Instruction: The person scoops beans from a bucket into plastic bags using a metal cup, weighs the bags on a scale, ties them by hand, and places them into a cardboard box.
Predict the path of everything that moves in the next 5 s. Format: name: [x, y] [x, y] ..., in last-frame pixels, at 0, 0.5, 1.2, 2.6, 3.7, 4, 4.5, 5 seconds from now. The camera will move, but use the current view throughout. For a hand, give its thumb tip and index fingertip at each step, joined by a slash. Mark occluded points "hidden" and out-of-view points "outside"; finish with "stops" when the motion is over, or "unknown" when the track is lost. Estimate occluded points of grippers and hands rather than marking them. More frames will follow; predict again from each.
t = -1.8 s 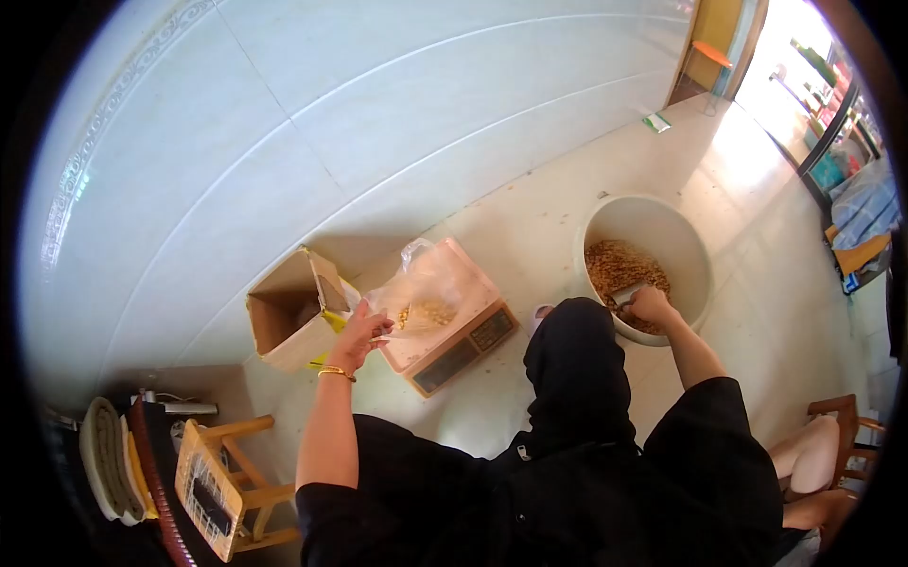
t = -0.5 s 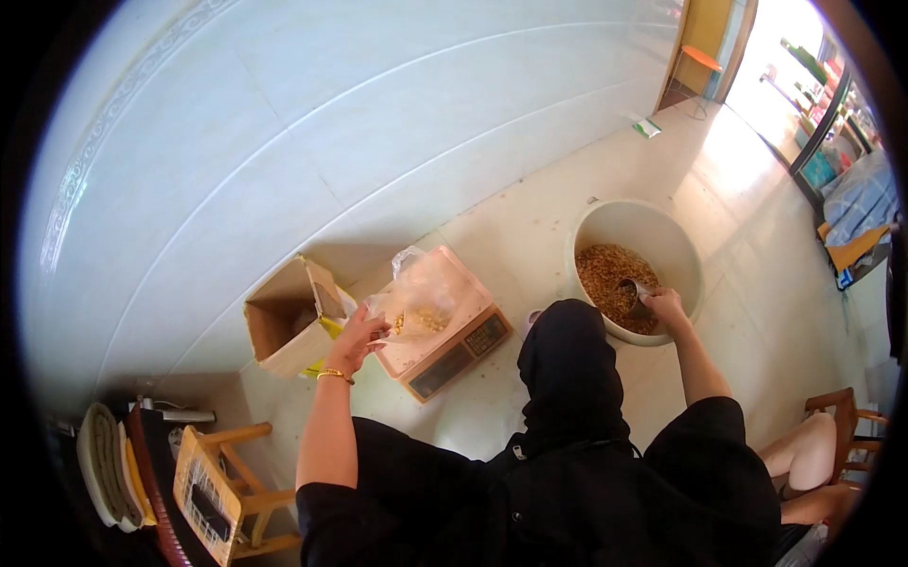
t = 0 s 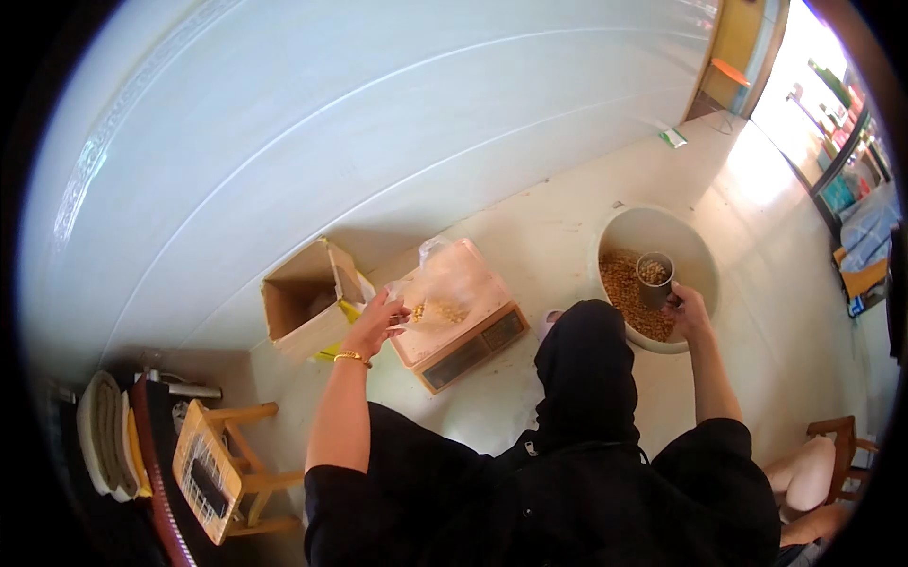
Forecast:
metal cup: [654, 279] [484, 228] [476, 270] [458, 251] [451, 254] [448, 255] [451, 250] [439, 261]
left hand: [401, 299]/[388, 290] [382, 289]/[395, 297] stops
right hand: [675, 281]/[673, 293] [518, 229]/[515, 237] [475, 259]/[484, 264] [445, 271]/[445, 270] stops

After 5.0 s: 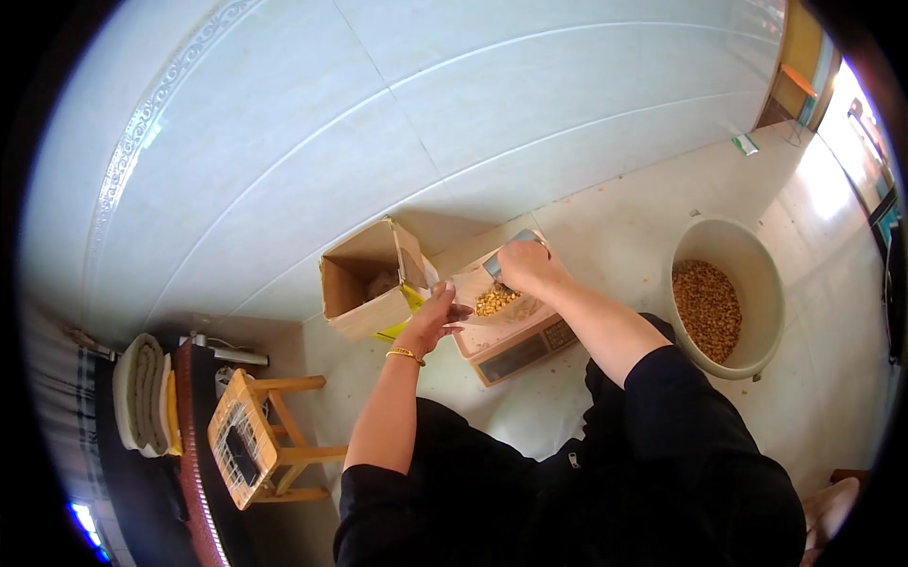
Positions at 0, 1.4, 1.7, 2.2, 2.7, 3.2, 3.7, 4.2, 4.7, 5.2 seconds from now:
metal cup: [511, 255] [719, 263] [701, 320] [707, 327] [712, 334] stops
right hand: [511, 268]/[513, 268] [720, 283]/[724, 281] [696, 341]/[702, 335] [534, 206]/[538, 203] [542, 270]/[561, 241] [549, 258]/[550, 253] [547, 295]/[557, 287] [532, 268]/[538, 268] [543, 276]/[548, 276] [499, 283]/[493, 261]

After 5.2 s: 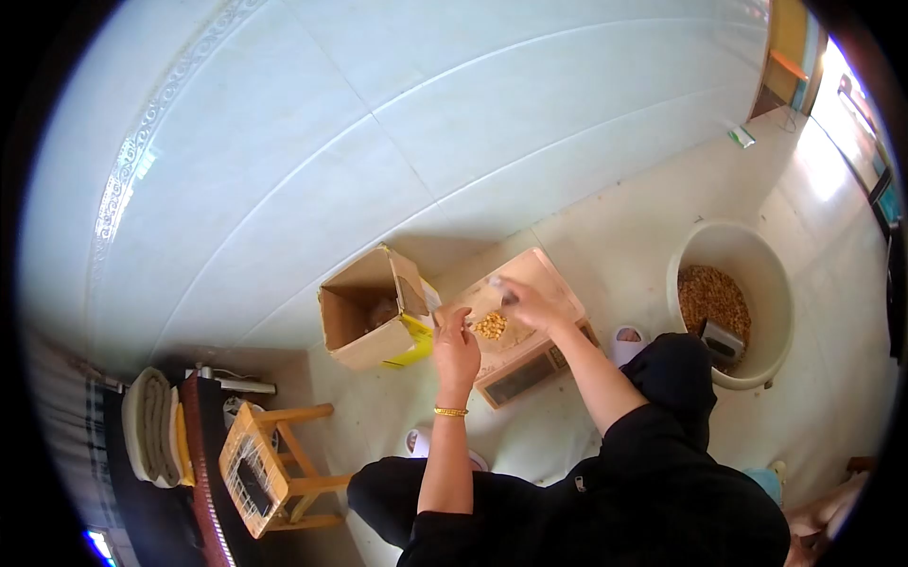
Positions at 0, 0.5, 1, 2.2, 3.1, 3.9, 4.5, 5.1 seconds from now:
clear plastic bag of beans: [490, 322] [507, 318] [502, 327] [513, 316] [511, 326] [512, 323] [510, 320] [512, 315]
left hand: [465, 329]/[467, 311] [487, 335]/[488, 311] [483, 332]/[479, 322] [493, 326]/[501, 325] [463, 342]/[462, 340] [482, 328]/[482, 322] [492, 325]/[494, 322] [492, 319]/[491, 301]
right hand: [499, 310]/[491, 287] [493, 325]/[499, 327] [501, 316]/[500, 323] [503, 330]/[502, 322] [559, 317]/[563, 311] [541, 326]/[542, 341] [501, 330]/[501, 326] [509, 330]/[509, 326]

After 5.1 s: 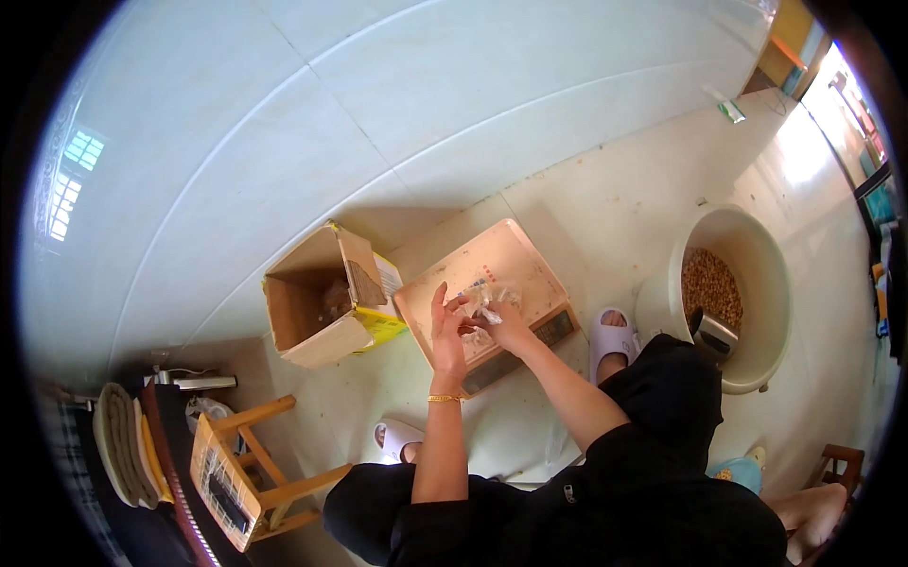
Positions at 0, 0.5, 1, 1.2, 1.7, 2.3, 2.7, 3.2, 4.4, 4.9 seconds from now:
left hand: [464, 316]/[461, 292] [464, 315]/[470, 293] [465, 320]/[465, 316] [464, 318]/[463, 316] [472, 324]/[476, 310] [477, 320]/[478, 316] [477, 318]/[484, 307] [471, 319]/[473, 308] [500, 326]/[481, 293] [455, 305]/[453, 290]
right hand: [483, 321]/[482, 316] [482, 332]/[476, 327] [478, 311]/[477, 317] [486, 307]/[481, 312] [487, 320]/[484, 320] [490, 319]/[489, 306] [488, 318]/[488, 305] [487, 318]/[489, 309] [533, 283]/[538, 275] [526, 293]/[525, 286]

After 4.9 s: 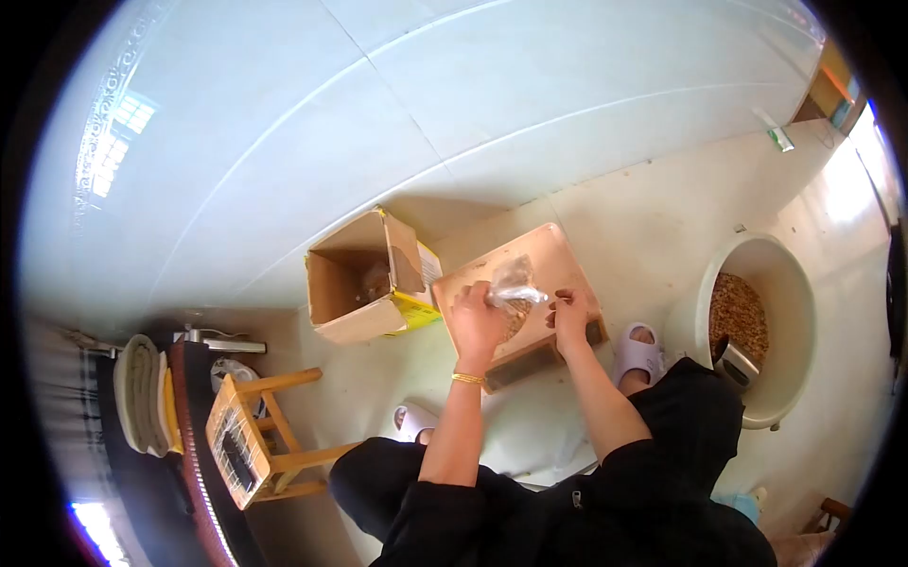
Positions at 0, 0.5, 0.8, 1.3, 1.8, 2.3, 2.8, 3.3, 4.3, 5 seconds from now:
clear plastic bag of beans: [511, 299] [342, 263] [372, 270] [372, 280] hidden hidden hidden hidden hidden hidden
empty clear plastic bag: hidden hidden hidden hidden hidden hidden hidden hidden [667, 431] [726, 463]
left hand: [489, 301]/[489, 286] [329, 249]/[323, 246] [357, 269]/[353, 266] [367, 283]/[361, 262] [423, 391]/[420, 371] [410, 394]/[407, 377] [435, 390]/[434, 373] [435, 397]/[433, 378] [444, 393]/[443, 374] [440, 399]/[437, 378]
right hand: [560, 299]/[559, 291] [539, 314]/[534, 308] [541, 319]/[536, 313] [514, 317]/[509, 314] [475, 367]/[472, 354] [685, 472]/[689, 466] [663, 410]/[669, 405] [663, 430]/[664, 425] [684, 434]/[682, 432] [755, 485]/[757, 481]

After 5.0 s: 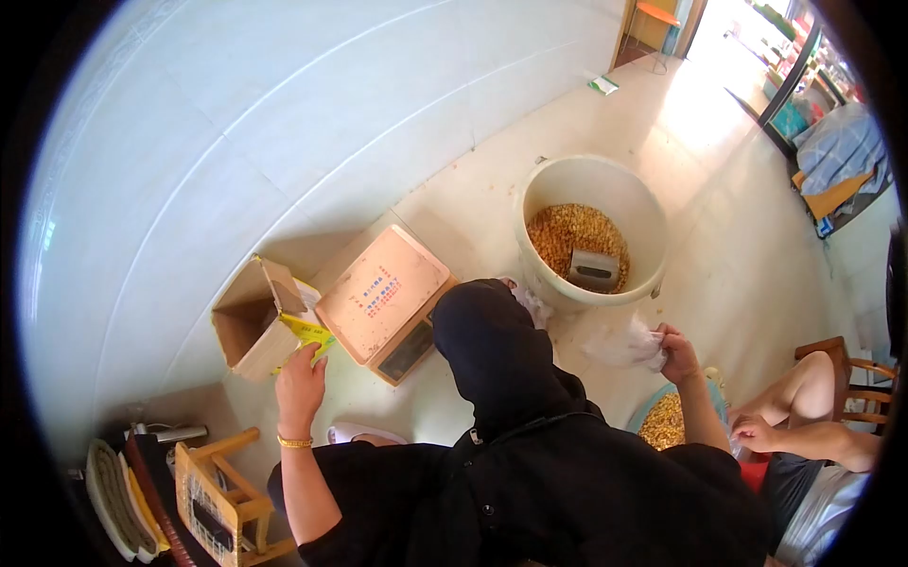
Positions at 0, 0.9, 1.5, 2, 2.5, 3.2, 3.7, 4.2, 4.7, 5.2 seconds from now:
empty clear plastic bag: [621, 342] [330, 326] [375, 376] [397, 394] [367, 357] [339, 342] [317, 345] [344, 327] [352, 331] [354, 318]
left hand: [323, 361]/[317, 347] [298, 326]/[301, 326] [342, 341]/[341, 342] [404, 391]/[390, 399] [376, 353]/[372, 365] [293, 328]/[293, 330] [275, 328]/[278, 313] [318, 328]/[317, 302] [320, 336]/[311, 306] [331, 340]/[309, 308]
right hand: [663, 345]/[661, 339] [375, 313]/[367, 314] [386, 330]/[383, 321] [381, 329]/[376, 322] [383, 344]/[382, 338] [393, 334]/[385, 325] [380, 347]/[370, 343] [365, 337]/[353, 333] [375, 352]/[373, 306] [388, 346]/[382, 324]

